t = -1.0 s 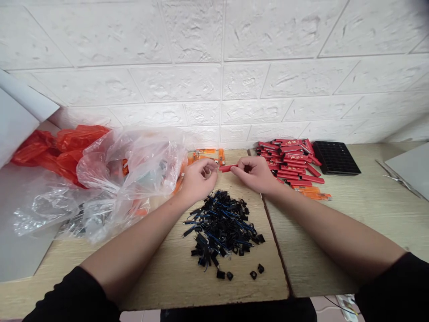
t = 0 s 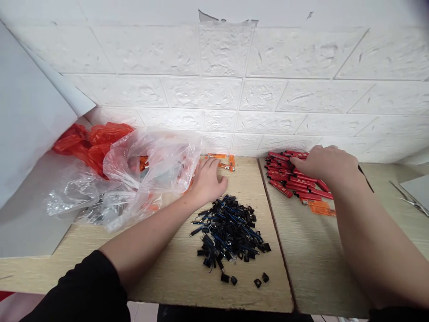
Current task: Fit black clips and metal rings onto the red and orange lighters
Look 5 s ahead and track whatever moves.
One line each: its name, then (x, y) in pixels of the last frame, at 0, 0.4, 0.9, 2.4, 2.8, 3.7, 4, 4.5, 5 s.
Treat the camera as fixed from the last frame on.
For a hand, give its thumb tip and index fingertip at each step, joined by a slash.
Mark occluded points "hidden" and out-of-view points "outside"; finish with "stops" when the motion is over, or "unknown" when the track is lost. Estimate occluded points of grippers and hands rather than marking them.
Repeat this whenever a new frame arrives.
orange lighter: hidden hidden (226, 173) (247, 172) (250, 174) (250, 174) (249, 173) (250, 177) (245, 177)
left hand: (222, 177)/(222, 162) (222, 177)/(226, 167) (224, 177)/(226, 177) (242, 192)/(242, 194) (239, 185)/(238, 188) (239, 193)/(243, 192) (241, 198)/(241, 202) (241, 186)/(238, 188) (241, 183)/(238, 185)
right hand: (293, 158)/(313, 156) (280, 158)/(302, 153) (278, 156)/(298, 149) (246, 167)/(248, 180) (249, 163)/(255, 182) (248, 163)/(256, 181) (248, 163)/(256, 180) (246, 166)/(253, 184) (243, 166)/(248, 185)

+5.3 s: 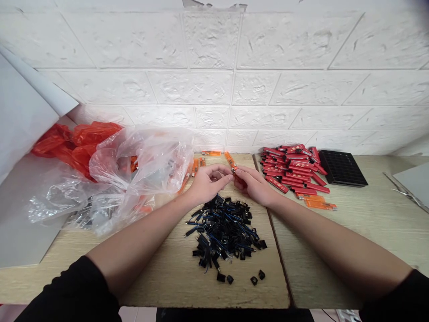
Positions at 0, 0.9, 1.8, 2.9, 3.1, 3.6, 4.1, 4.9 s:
left hand: (234, 178)/(231, 176) (233, 175)/(232, 175) (228, 178)/(230, 176) (224, 172)/(224, 173) stops
right hand: (234, 170)/(238, 182) (232, 176)/(233, 184) (237, 182)/(236, 180) (210, 228)/(211, 215) (208, 223)/(212, 214) (210, 217)/(220, 213) (214, 214)/(221, 217) (214, 213)/(224, 218)

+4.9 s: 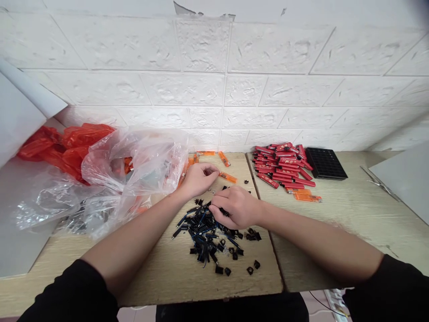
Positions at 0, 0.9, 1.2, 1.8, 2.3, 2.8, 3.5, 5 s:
handful of black clips: (224, 212) (306, 210) (305, 206) (305, 208) (301, 212) (308, 207) stops
right hand: (211, 209)/(220, 214) (294, 204)/(298, 212) (295, 199)/(295, 202) (296, 204)/(297, 204) (295, 202)/(297, 209) (274, 193)/(283, 200) (246, 195)/(243, 184) (249, 194)/(243, 185)

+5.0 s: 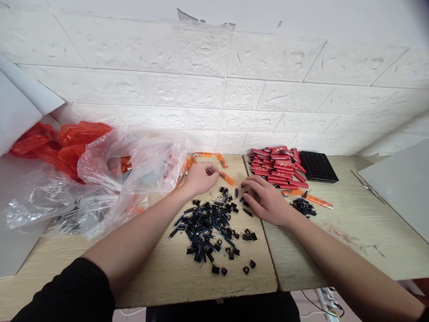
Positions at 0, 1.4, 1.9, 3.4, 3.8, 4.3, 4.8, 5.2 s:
left hand: (217, 175)/(219, 176) (217, 177)/(218, 180) (217, 177)/(218, 180) (221, 183)/(223, 183) (219, 189)/(224, 187) stops
right hand: (246, 195)/(240, 187) (225, 201)/(235, 206) (225, 200)/(235, 208) (246, 210)/(244, 206) (241, 206)/(240, 205) stops

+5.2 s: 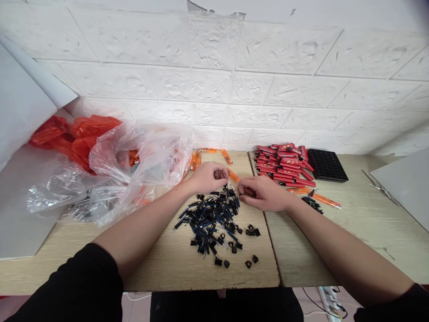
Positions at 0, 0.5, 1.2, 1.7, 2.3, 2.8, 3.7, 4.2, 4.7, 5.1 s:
left hand: (224, 182)/(227, 182) (224, 184)/(229, 182) (224, 184)/(225, 182) (230, 180)/(228, 180) (240, 184)/(238, 182) (234, 184)/(234, 181) (228, 189)/(229, 191) (228, 189)/(227, 190) (230, 182)/(227, 181) (230, 182)/(227, 182)
right hand: (243, 198)/(245, 197) (243, 197)/(246, 198) (251, 194)/(253, 194) (295, 202)/(297, 201) (239, 194)/(236, 179) (265, 194)/(264, 196) (237, 193)/(231, 189) (241, 192)/(229, 189) (239, 192)/(234, 192) (241, 191)/(235, 192)

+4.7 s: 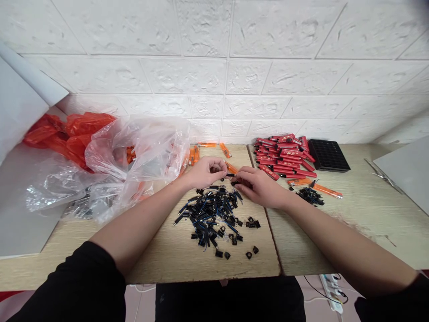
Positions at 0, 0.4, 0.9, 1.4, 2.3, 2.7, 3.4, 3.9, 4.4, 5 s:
small black part with wire: (230, 176) (230, 175) (230, 175) (230, 177) (232, 178) (233, 178) (264, 188) hidden hidden hidden
left hand: (229, 175)/(225, 175) (229, 175)/(225, 175) (228, 176)/(226, 176) (228, 176)/(225, 176) (230, 175)/(228, 176) (232, 176)/(232, 176) (230, 177)/(231, 177) (219, 181)/(230, 178) (224, 176)/(228, 176) (229, 172)/(231, 171)
right hand: (238, 186)/(233, 185) (239, 184)/(234, 185) (241, 184)/(236, 185) (241, 185)/(236, 185) (290, 195)/(292, 191) (235, 182)/(233, 182) (268, 189)/(268, 192) (238, 192)/(248, 196) (237, 199)/(244, 197) (239, 198)/(243, 197)

